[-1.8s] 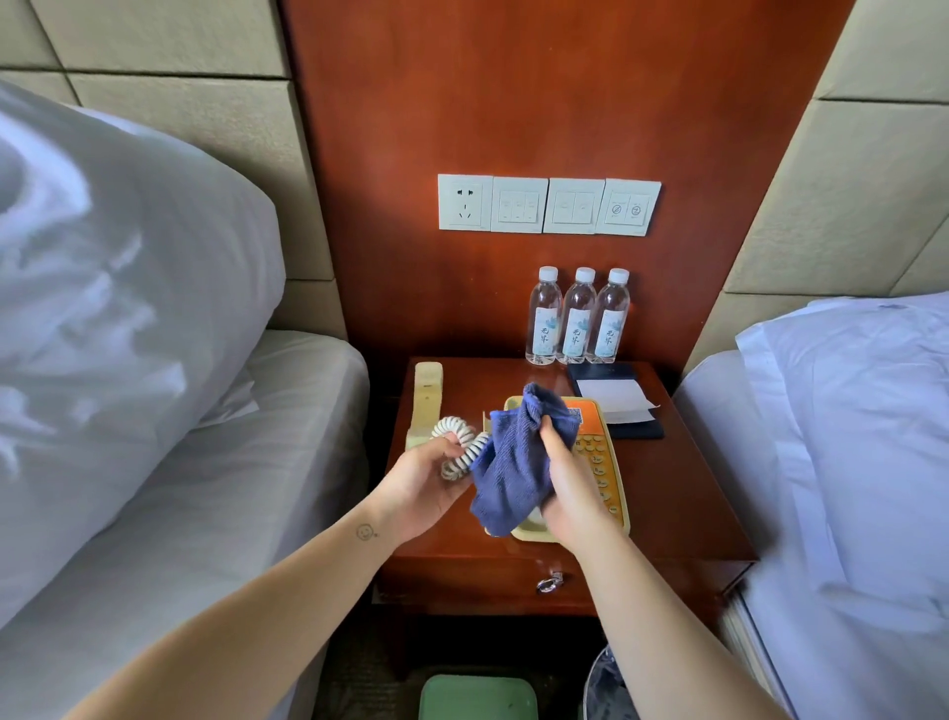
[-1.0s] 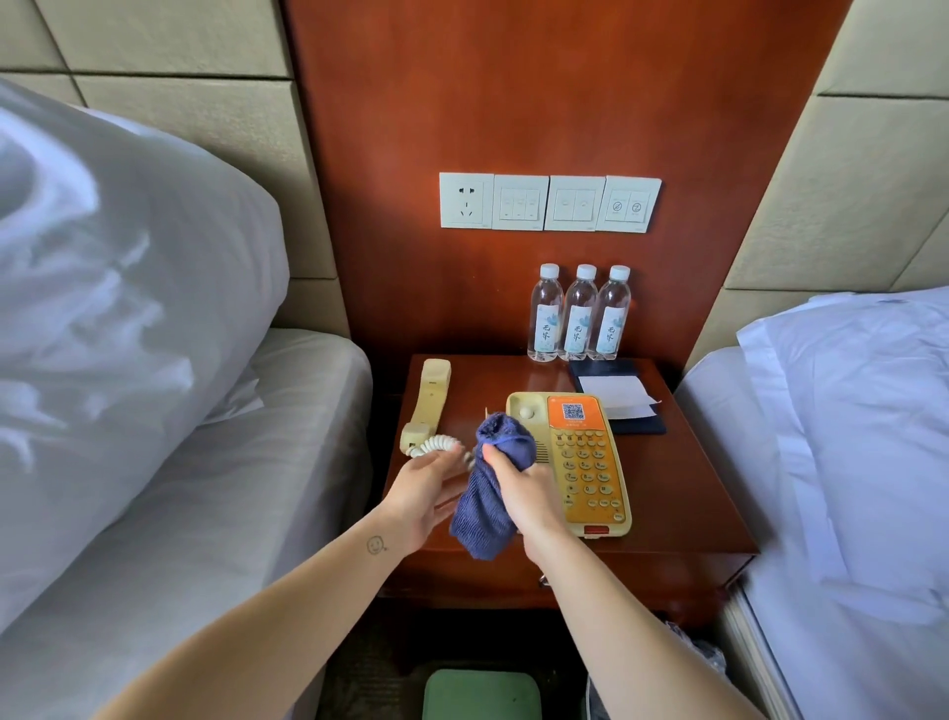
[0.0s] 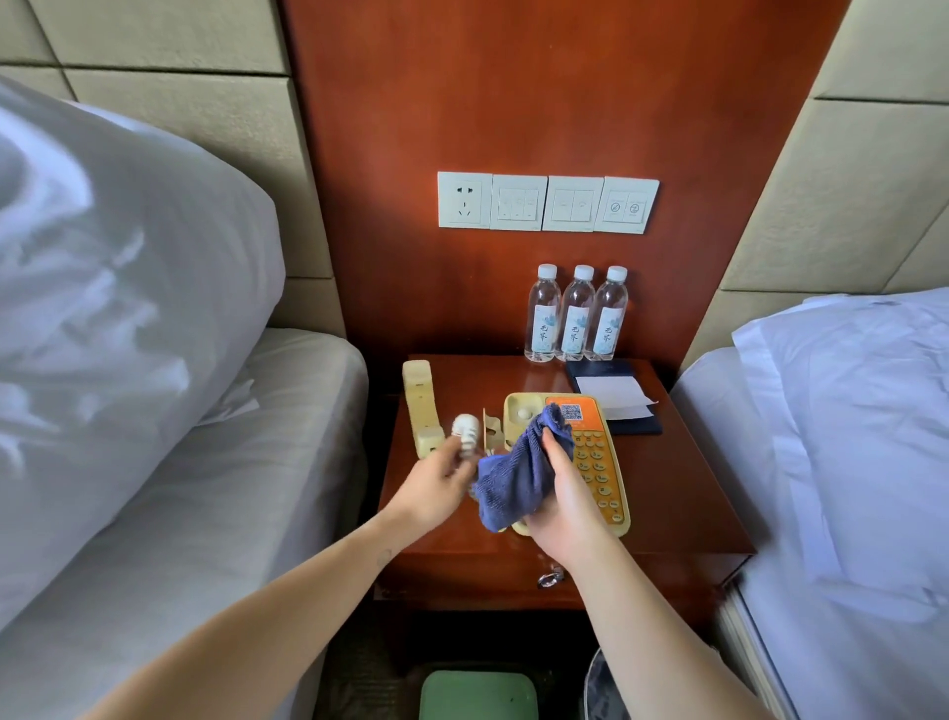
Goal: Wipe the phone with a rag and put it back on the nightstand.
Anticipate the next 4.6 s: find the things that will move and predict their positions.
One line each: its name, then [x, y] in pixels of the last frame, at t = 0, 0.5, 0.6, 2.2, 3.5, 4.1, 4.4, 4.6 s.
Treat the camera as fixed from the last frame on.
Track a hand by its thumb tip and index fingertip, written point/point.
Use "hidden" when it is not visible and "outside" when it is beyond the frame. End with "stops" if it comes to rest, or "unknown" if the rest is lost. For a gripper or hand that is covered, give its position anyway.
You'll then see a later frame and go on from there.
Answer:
blue rag: [520, 472] [486, 502] [505, 484] [478, 525] [502, 505] [483, 468] [494, 487] [466, 492]
white coiled phone cord: [466, 436] [475, 439] [485, 433] [412, 462] [417, 522] [416, 491] [415, 486] [406, 482]
left hand: [472, 457]/[480, 461] [480, 508]/[494, 464] [472, 497]/[496, 455] [473, 486]/[461, 472] [475, 474]/[458, 500] [434, 429]/[441, 453] [448, 416]/[450, 440] [453, 421]/[452, 446]
right hand: [535, 430]/[510, 445] [483, 450]/[477, 474] [503, 433]/[493, 456] [464, 475]/[449, 488] [529, 443]/[523, 455] [468, 501]/[469, 451] [459, 452]/[471, 443] [457, 486]/[457, 446]

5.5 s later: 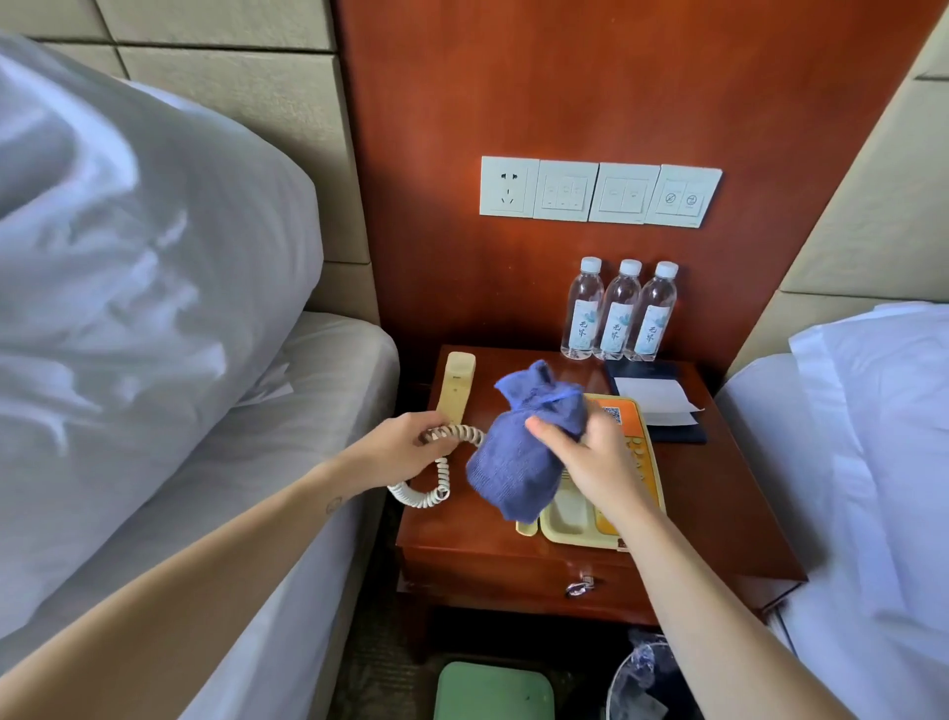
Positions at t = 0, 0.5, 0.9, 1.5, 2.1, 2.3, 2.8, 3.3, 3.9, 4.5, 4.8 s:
blue rag: [522, 445] [510, 519] [634, 463] [619, 481] [611, 475] [574, 415] [550, 428] [562, 512] [576, 413] [617, 429] [649, 451]
white coiled phone cord: [437, 472] [457, 477] [488, 464] [525, 454] [509, 455] [498, 426] stops
left hand: [453, 441]/[450, 443] [467, 457]/[463, 465] [461, 429]/[465, 420] [532, 459]/[520, 433] [519, 434]/[534, 410] [561, 476]/[539, 408] [573, 550]/[532, 426] [564, 531]/[524, 429] [584, 525]/[573, 430] [566, 484]/[576, 428] [568, 478]/[577, 430]
right hand: [525, 419]/[534, 407] [490, 461]/[500, 449] [651, 417]/[649, 422] [637, 437]/[636, 434] [623, 438]/[631, 418] [579, 388]/[577, 361] [554, 424]/[546, 403] [568, 542]/[553, 506] [577, 386]/[565, 368] [616, 397]/[598, 397] [651, 418]/[636, 414]

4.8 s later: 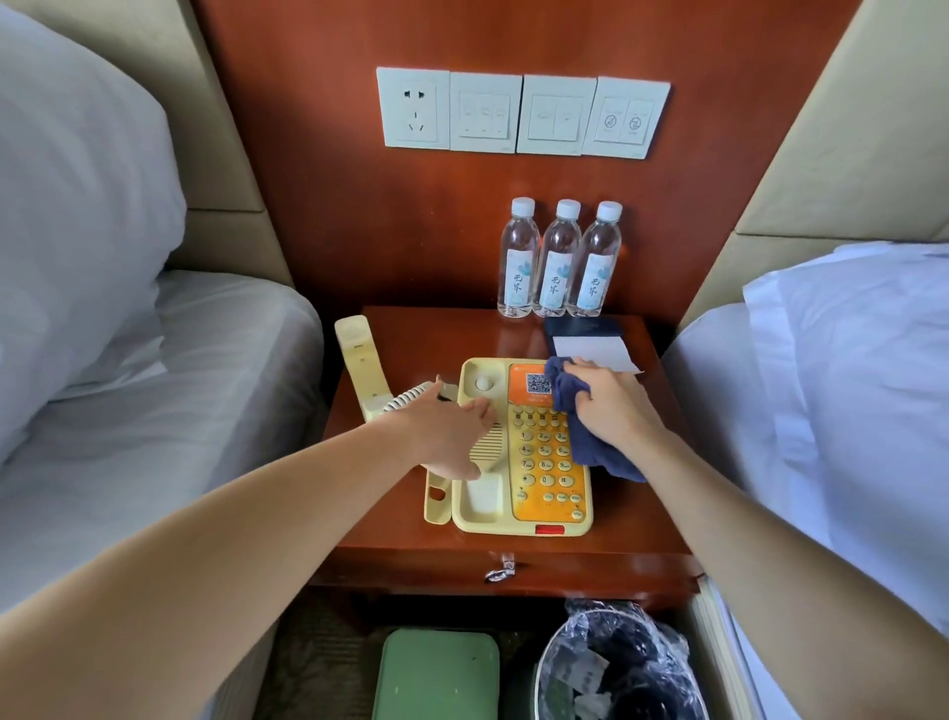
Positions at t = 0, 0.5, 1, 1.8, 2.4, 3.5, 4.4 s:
blue rag: [578, 423] [520, 460] [593, 446] [545, 549] [547, 449] [481, 383] [553, 403]
left hand: [482, 460]/[498, 403] [478, 461]/[494, 404] [481, 459]/[493, 404] [483, 460]/[472, 425] [480, 450]/[473, 429] [503, 463]/[470, 422] [504, 469]/[471, 422]
right hand: [581, 386]/[566, 381] [522, 470]/[506, 457] [598, 408]/[562, 410] [565, 559]/[533, 520] [561, 474]/[550, 424] [471, 361]/[446, 360] [567, 374]/[555, 360]

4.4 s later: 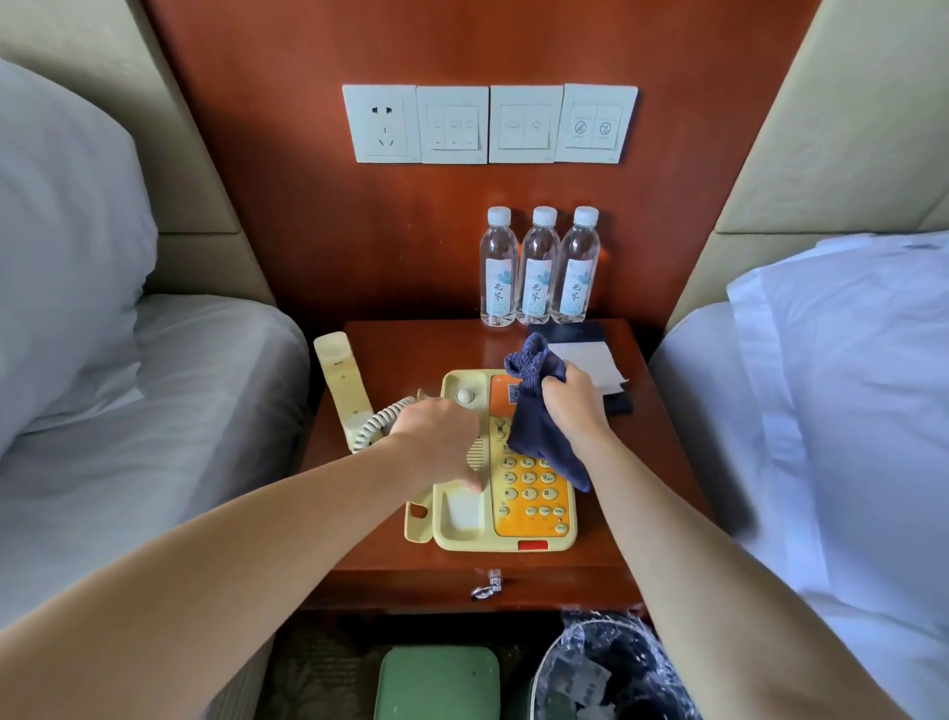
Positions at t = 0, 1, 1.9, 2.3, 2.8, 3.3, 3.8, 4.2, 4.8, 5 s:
blue rag: [535, 413] [560, 592] [457, 405] [499, 422] [511, 519] [501, 531] [514, 473] [520, 538] [512, 519] [511, 529]
left hand: [485, 483]/[452, 436] [487, 487]/[455, 438] [432, 552]/[399, 440] [420, 555]/[391, 452] [422, 552]/[396, 451] [433, 544]/[402, 414] [456, 555]/[437, 417] [477, 588]/[482, 436] [455, 556]/[472, 414] [453, 566]/[477, 424]
right hand: [548, 383]/[536, 368] [588, 565]/[571, 562] [448, 377]/[445, 378] [427, 438]/[431, 448] [427, 560]/[429, 541] [502, 478]/[478, 458] [461, 511]/[457, 460] [447, 584]/[452, 565] [446, 560]/[453, 518] [447, 586]/[450, 547]

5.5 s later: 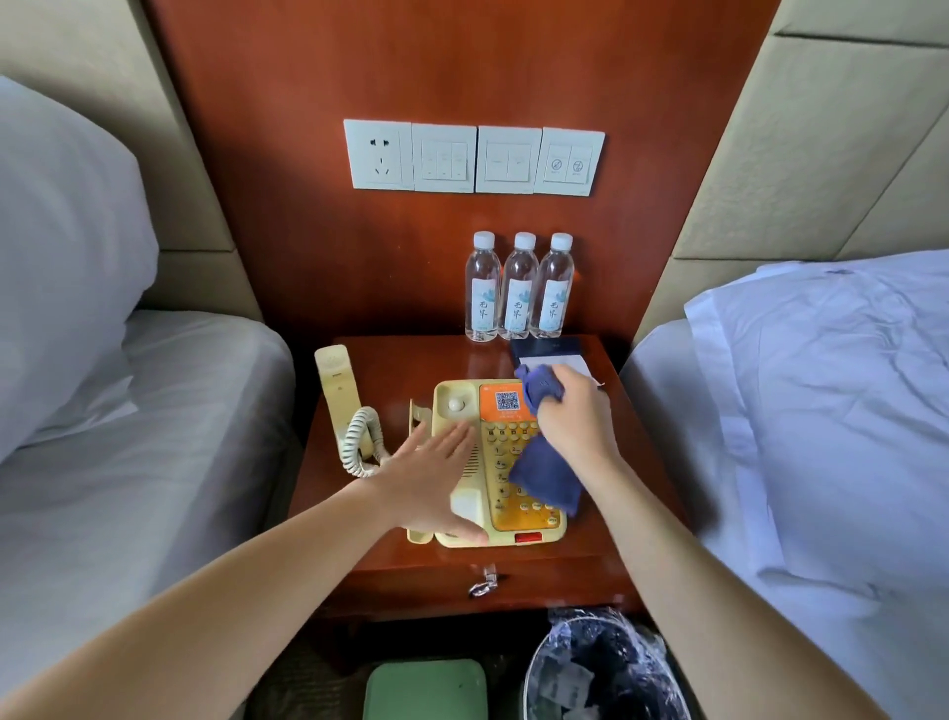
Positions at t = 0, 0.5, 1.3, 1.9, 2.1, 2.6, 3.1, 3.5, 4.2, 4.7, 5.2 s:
blue rag: [544, 450] [486, 412] [516, 475] [485, 480] [493, 480] [561, 536] [551, 532] [545, 553] [516, 550] [591, 540] [512, 506]
cream telephone handset: [341, 399] [341, 399] [341, 394] [345, 355] [400, 344] [494, 429] [493, 427] [479, 450] [459, 453] [455, 436] [385, 441]
cream telephone base with orange keypad: [495, 459] [495, 459] [495, 459] [495, 459] [495, 459] [495, 459] [495, 459] [495, 459] [495, 459] [496, 459] [433, 419]
white coiled phone cord: [359, 442] [359, 442] [367, 450] [374, 438] [380, 469] [445, 527] [346, 555] [379, 523] [395, 538] [395, 538] [355, 542]
left hand: [491, 532]/[481, 418] [492, 542]/[483, 424] [357, 420]/[353, 431] [365, 393]/[366, 391] [403, 377]/[384, 354] [467, 538]/[489, 514] [342, 541]/[314, 583] [378, 489]/[384, 486] [439, 464]/[426, 428] [492, 465]/[461, 405] [442, 386]/[399, 412]
right hand: [554, 399]/[542, 405] [443, 366]/[454, 361] [482, 393]/[483, 421] [439, 395]/[428, 393] [430, 393]/[423, 382] [491, 457]/[484, 453] [485, 454]/[479, 452] [477, 487]/[474, 479] [457, 473]/[487, 461] [533, 470]/[552, 491] [439, 420]/[463, 429]

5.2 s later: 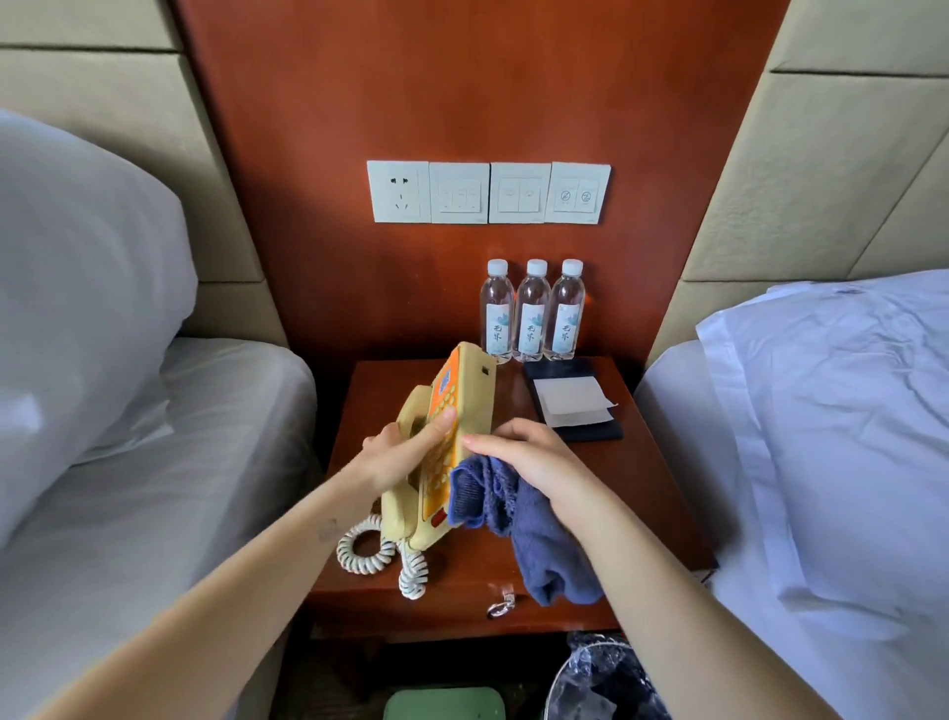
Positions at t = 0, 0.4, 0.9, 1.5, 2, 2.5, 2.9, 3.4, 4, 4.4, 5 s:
blue rag: [528, 523] [475, 422] [459, 399] [458, 449] [438, 475] [419, 558] [470, 384] [461, 447] [431, 546] [397, 562] [423, 470]
cream telephone handset: [405, 460] [364, 468] [375, 458] [378, 460] [374, 470] [362, 512] hidden hidden hidden hidden hidden
cream telephone base with orange keypad: [451, 438] [386, 440] [394, 438] [401, 443] [407, 442] [410, 426] [423, 435] [428, 431] [423, 434] [417, 427] [402, 432]
white coiled phone cord: [380, 554] [338, 552] [336, 547] [337, 551] [339, 550] [355, 540] [380, 535] [393, 531] [383, 540] [356, 542] [363, 536]
left hand: [460, 407]/[418, 432] [413, 412]/[421, 435] [433, 408]/[423, 441] [431, 408]/[436, 435] [432, 370]/[442, 422] [420, 380]/[427, 431] [439, 387]/[436, 437] [431, 384]/[430, 426] [421, 383]/[429, 420] [423, 381]/[432, 420] [411, 383]/[425, 417]
right hand: [457, 439]/[479, 448] [466, 333]/[472, 359] [418, 335]/[411, 352] [427, 390]/[419, 372] [405, 445]/[397, 419] [406, 495]/[389, 493] [484, 317]/[471, 325] [470, 369]/[456, 380] [458, 472]/[450, 470] [436, 485]/[412, 488] [432, 432]/[426, 416]

